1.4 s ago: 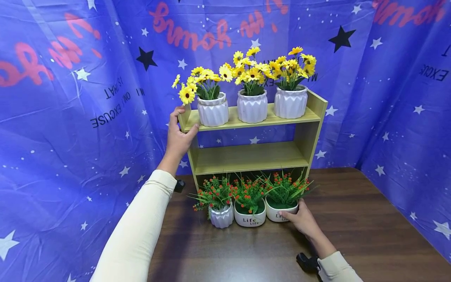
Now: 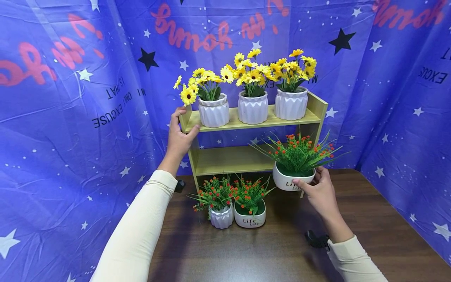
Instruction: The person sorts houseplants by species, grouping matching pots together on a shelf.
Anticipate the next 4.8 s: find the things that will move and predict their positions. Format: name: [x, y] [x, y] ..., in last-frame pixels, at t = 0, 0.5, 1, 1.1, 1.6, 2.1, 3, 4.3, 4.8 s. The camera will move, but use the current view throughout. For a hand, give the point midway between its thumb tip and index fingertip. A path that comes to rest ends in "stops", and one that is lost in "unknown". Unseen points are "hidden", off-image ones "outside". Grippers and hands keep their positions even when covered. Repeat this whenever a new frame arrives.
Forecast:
orange-flowered plant in white 'Life' pot: [295, 168] [286, 157] [283, 151] [283, 150] [280, 146] stops
right hand: [305, 172] [295, 160] [292, 151] [291, 150] [289, 146] [292, 145] [285, 194] [258, 208] [262, 205]

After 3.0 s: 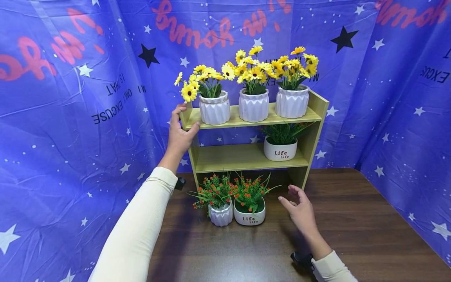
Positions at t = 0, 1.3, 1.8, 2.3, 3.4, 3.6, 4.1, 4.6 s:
orange-flowered plant in white 'Life' pot: [249, 205] [250, 205] [254, 202] [263, 185] [244, 151] [243, 148] [244, 145] [247, 145]
right hand: [285, 192] [258, 207] [262, 203] [273, 187] [252, 150] [252, 147] [252, 144] [256, 142]

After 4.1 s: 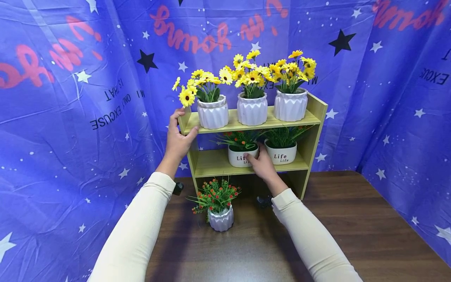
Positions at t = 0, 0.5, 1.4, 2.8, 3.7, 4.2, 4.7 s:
orange-flowered plant in ribbed white pot: [220, 210] [220, 210] [220, 210] [219, 209] [222, 205] [222, 179] [217, 162]
right hand: [251, 147] [255, 146] [260, 146] [223, 212] [225, 207] [225, 182] [220, 165]

